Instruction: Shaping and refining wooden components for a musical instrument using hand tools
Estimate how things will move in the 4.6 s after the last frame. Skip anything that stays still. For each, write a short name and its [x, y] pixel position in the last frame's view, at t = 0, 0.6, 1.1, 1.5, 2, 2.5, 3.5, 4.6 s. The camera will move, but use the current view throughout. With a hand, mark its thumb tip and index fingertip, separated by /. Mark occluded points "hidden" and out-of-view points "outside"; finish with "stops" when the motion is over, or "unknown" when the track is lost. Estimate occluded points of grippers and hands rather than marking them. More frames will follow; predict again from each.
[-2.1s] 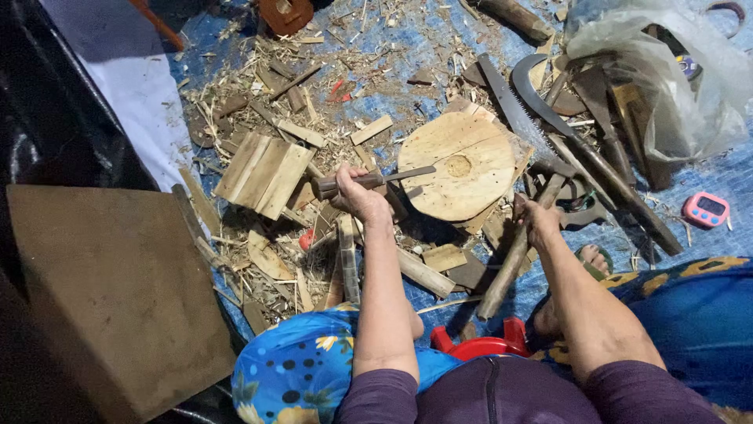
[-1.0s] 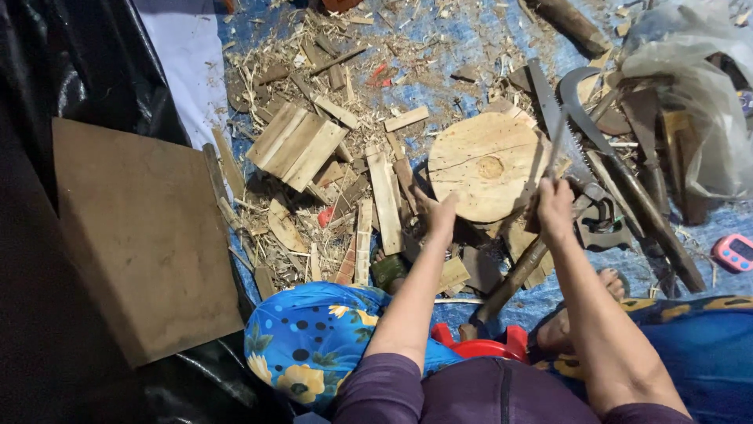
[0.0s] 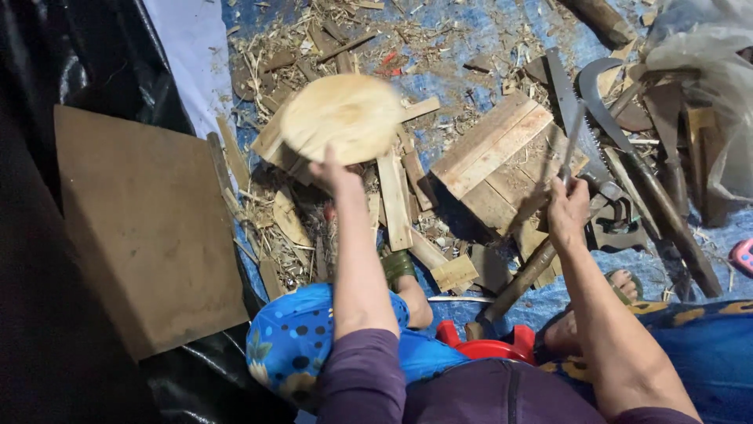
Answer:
round wooden disc: [341, 119] [298, 140] [303, 147] stops
wooden-handled chisel: [566, 168] [572, 195] [547, 218] [553, 221] stops
square wooden plank block: [500, 159] [500, 159] [500, 159] [500, 159] [500, 159] [518, 158] [522, 162] [502, 170]
narrow pale wooden strip: [374, 224] [374, 224] [374, 227] [377, 231] [383, 206] [383, 181] [469, 172] [472, 164]
wider pale wooden strip: [393, 198] [393, 198] [393, 198] [393, 198] [393, 198] [393, 198] [393, 198] [398, 184]
left hand: [328, 141]/[312, 151] [296, 170]/[290, 185] [363, 212]/[359, 215] [375, 236]/[364, 230] [383, 207]/[365, 194] [388, 179]/[368, 165] [490, 164]/[489, 141] [419, 210]/[390, 201]
right hand: [555, 177]/[562, 181] [553, 204]/[568, 207] [536, 220]/[546, 208] [559, 219]/[574, 220] [541, 235]/[561, 238] [525, 163]/[555, 140] [544, 178]/[578, 157] [531, 187]/[567, 177]

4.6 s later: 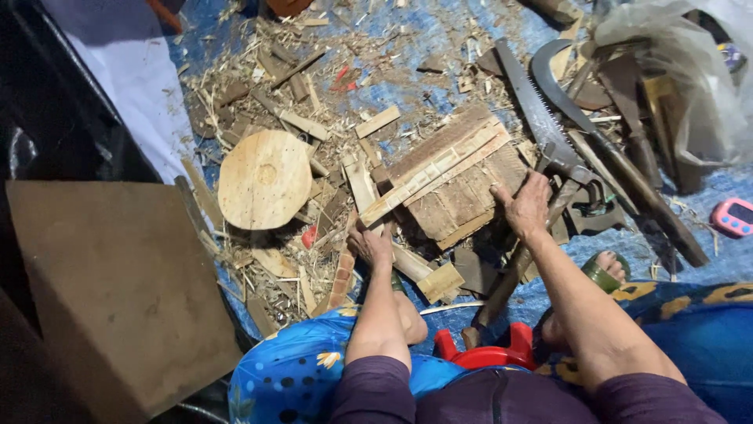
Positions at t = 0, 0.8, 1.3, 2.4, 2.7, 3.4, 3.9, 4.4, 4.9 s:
long-handled claw hammer: [521, 257] [521, 257] [521, 257] [521, 257] [520, 259] [512, 271] stops
wider pale wooden strip: [366, 203] [353, 219] [403, 150] [427, 176] [427, 176] [426, 176] [426, 178] [423, 173] [417, 174]
left hand: [392, 224]/[362, 220] [377, 228]/[350, 231] [400, 184]/[383, 161] [433, 187]/[433, 166] [437, 186]/[436, 167] [436, 184]/[435, 165] [436, 187]/[437, 168] [435, 182]/[438, 163] [437, 181]/[434, 158]
right hand: [493, 187]/[526, 171] [488, 183]/[521, 149] [464, 174]/[453, 163] [515, 149]/[524, 131] [549, 205]/[579, 204] [556, 213]/[556, 233] [582, 194]/[589, 202] [586, 183]/[585, 188] [584, 203]/[590, 201]

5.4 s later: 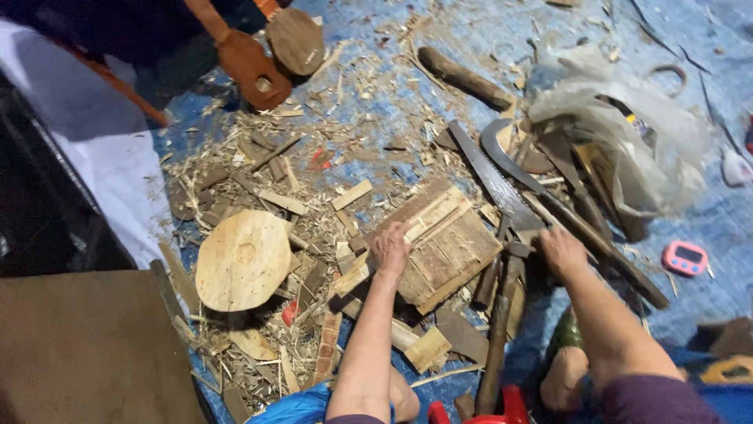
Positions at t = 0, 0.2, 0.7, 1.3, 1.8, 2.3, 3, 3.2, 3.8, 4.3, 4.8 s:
hand saw: [507, 198] [507, 198] [507, 198] [507, 198] [502, 210] [522, 215] [526, 178] [492, 202] [465, 225] [470, 228] [468, 239]
left hand: [413, 245]/[411, 223] [419, 245]/[421, 225] [420, 239]/[422, 220] [420, 239]/[419, 221] [412, 245]/[407, 228] [411, 240]/[407, 221] [405, 238]/[409, 230] [409, 240]/[407, 223] [414, 236]/[410, 225] [422, 223]/[420, 211] [413, 222]/[419, 210]
right hand: [546, 245]/[548, 238] [550, 234]/[551, 225] [571, 161]/[576, 160] [529, 247]/[541, 248] [528, 281]/[534, 264] [550, 273]/[560, 267] [563, 228]/[568, 230] [519, 256]/[525, 262] [498, 273]/[512, 284] [502, 269]/[520, 289] [490, 274]/[495, 293]

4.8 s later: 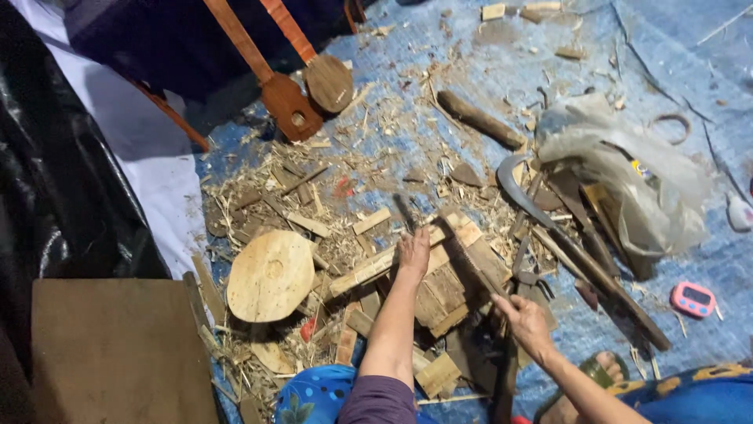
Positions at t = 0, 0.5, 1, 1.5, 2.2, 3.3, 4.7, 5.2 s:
hand saw: [473, 264] [470, 259] [456, 240] [451, 239] [452, 240] [444, 229] [461, 247] [461, 247]
left hand: [419, 245]/[425, 234] [428, 245]/[422, 236] [423, 243]/[421, 242] [420, 245]/[420, 238] [423, 242]/[419, 244] [428, 243]/[423, 241] [425, 249]/[422, 242] [422, 226]/[426, 241]
right hand: [495, 300]/[499, 319] [494, 302]/[506, 323] [483, 282]/[496, 305] [477, 282]/[492, 302] [476, 278]/[489, 299] [471, 269]/[484, 288] [416, 351]/[428, 368] [468, 291]/[491, 263]

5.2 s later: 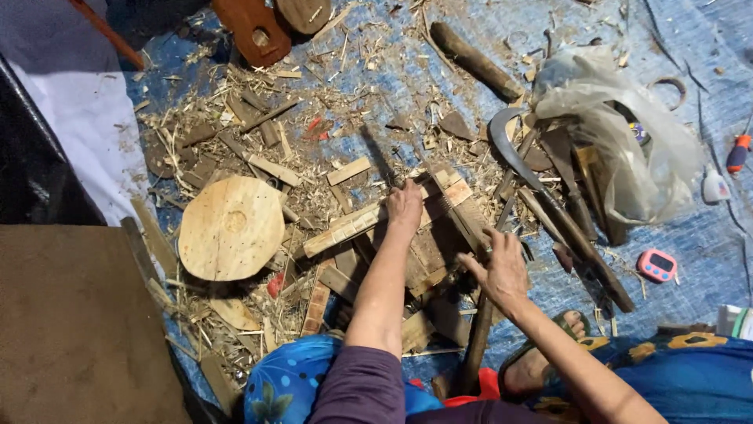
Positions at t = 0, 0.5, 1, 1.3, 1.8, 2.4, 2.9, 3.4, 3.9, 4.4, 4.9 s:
hand saw: [449, 207] [456, 220] [454, 217] [435, 189] [451, 205] [440, 184] [438, 186] [450, 210] [452, 214] [460, 228] [460, 227]
left hand: [409, 182]/[411, 197] [406, 201]/[406, 198] [406, 210]/[406, 204] [409, 211]/[407, 199] [410, 204]/[406, 195] [419, 207]/[410, 192] [414, 177]/[412, 190] stops
right hand: [458, 259]/[484, 230] [489, 282]/[489, 249] [490, 285]/[490, 249] [462, 246]/[463, 216] [483, 271]/[485, 240] [462, 241]/[468, 213] [460, 226]/[460, 220] [477, 257]/[477, 242] [481, 259]/[481, 246] [493, 278]/[495, 260] [492, 275]/[497, 257]

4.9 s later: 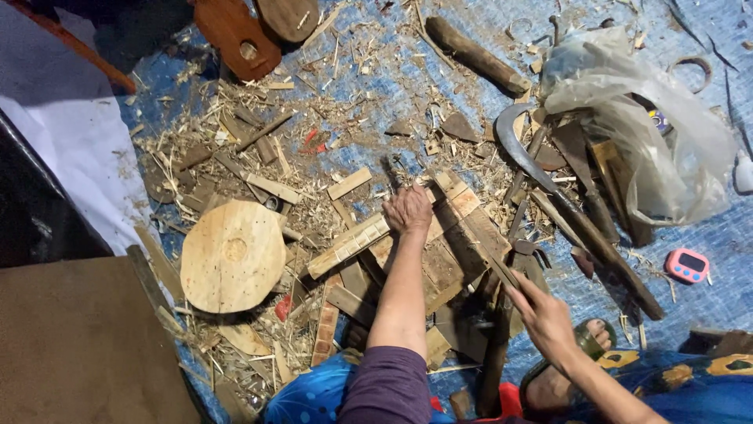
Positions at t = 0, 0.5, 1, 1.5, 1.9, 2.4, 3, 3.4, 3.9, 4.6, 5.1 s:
hand saw: [472, 238] [475, 239] [474, 239] [475, 245] [447, 209] [457, 218] [478, 239] [463, 223] [470, 231] [457, 211] [453, 209]
left hand: [418, 182]/[421, 210] [418, 184]/[422, 210] [416, 186]/[421, 200] [415, 188]/[415, 198] [417, 189]/[408, 190] [422, 188]/[426, 213] [422, 188]/[425, 211] [419, 190]/[422, 205] [417, 188]/[414, 195] [423, 187]/[426, 211] [422, 186]/[427, 213]
right hand: [509, 290]/[513, 269] [511, 291]/[513, 270] [508, 290]/[512, 274] [508, 294]/[511, 277] [474, 253]/[476, 241] [487, 257]/[492, 241] [509, 286]/[513, 269] [493, 268]/[495, 253] [498, 281]/[500, 265] [485, 251]/[490, 229] [482, 245]/[485, 222]

